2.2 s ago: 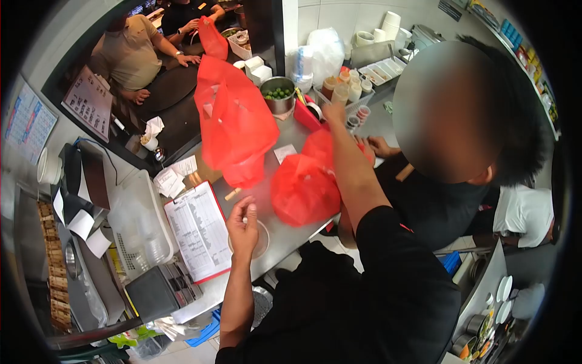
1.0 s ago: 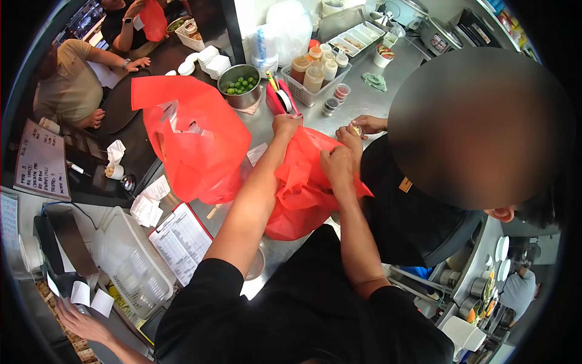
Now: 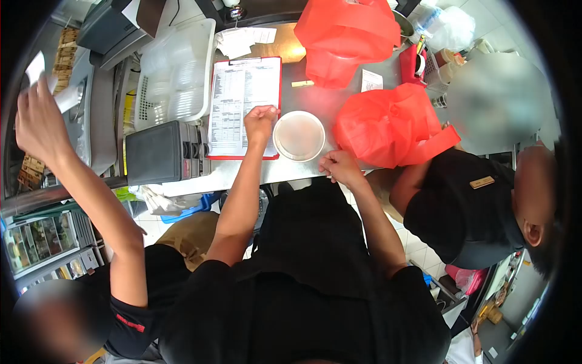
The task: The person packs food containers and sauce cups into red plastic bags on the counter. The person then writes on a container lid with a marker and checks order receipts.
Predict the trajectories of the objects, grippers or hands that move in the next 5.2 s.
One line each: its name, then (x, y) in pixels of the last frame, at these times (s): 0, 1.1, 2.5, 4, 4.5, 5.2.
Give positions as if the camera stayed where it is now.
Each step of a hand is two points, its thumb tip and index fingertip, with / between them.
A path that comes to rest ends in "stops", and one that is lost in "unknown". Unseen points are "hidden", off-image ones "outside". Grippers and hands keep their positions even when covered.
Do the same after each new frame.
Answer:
yellow marker pen: (421, 44) (421, 40) (336, 142) (334, 137) stops
left hand: (275, 108)/(275, 108) (289, 140)/(285, 143) (294, 138)/(279, 143) (296, 141)/(279, 145) unknown
right hand: (321, 158)/(321, 163) (417, 38)/(423, 40) (324, 140)/(324, 134) (319, 136)/(320, 132) (321, 137)/(321, 132) (325, 137)/(325, 132)

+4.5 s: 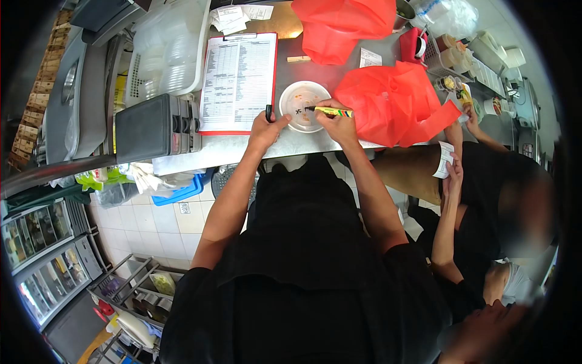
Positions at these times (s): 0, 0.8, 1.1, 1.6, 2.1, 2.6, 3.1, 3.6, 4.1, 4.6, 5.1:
yellow marker pen: (331, 111) (335, 112) (337, 111) (341, 112) (313, 125) (460, 36) (440, 33) (425, 31) stops
black marker cap: (268, 112) (268, 113) (268, 113) (272, 117) (297, 131) hidden hidden hidden hidden hidden hidden
round lidded food container: (304, 106) (305, 106) (305, 106) (305, 103) (314, 107) (314, 107) (307, 107) (295, 120) (300, 112) (300, 107) (300, 107)
right hand: (317, 110)/(317, 105) (321, 110)/(321, 105) (322, 109)/(323, 106) (323, 111)/(326, 103) (351, 112)/(353, 112) (468, 37)/(469, 43) (424, 9)/(439, 12) (377, 173)/(374, 155) (327, 229)/(332, 214) (325, 243)/(331, 237) (331, 251)/(327, 254)

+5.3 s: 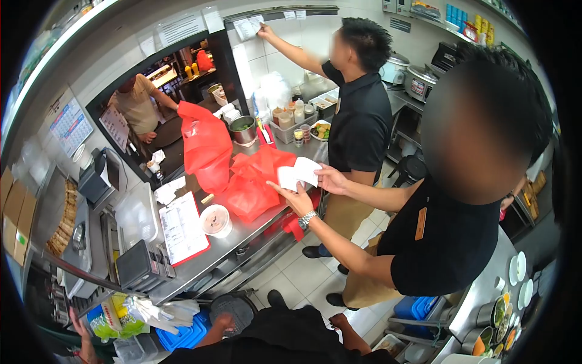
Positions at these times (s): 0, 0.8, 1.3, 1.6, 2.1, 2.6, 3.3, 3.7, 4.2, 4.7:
white order receipt: (289, 178) (289, 178) (289, 178) (289, 178) (289, 178) (289, 178) (270, 235) (224, 249) (172, 274) (168, 259)
white order receipt: (307, 171) (307, 171) (307, 171) (307, 171) (307, 171) (307, 171) (287, 234) (247, 244) (193, 267) (190, 256)
left hand: (234, 315)/(235, 314) (237, 319)/(238, 320) (242, 308)/(241, 307) (239, 309)/(238, 309) (239, 310)/(239, 310) (219, 239)/(224, 243) (271, 242)/(281, 248) (233, 241)/(234, 236) (184, 265)/(187, 259) (180, 252)/(182, 248)
right hand: (329, 316)/(330, 321) (333, 317)/(333, 320) (329, 314)/(329, 316) (329, 315)/(329, 318) (327, 310)/(327, 314) (329, 313)/(331, 317) (302, 297)/(305, 295) (288, 297)/(291, 294) (204, 265)/(205, 260) (196, 253)/(200, 254)

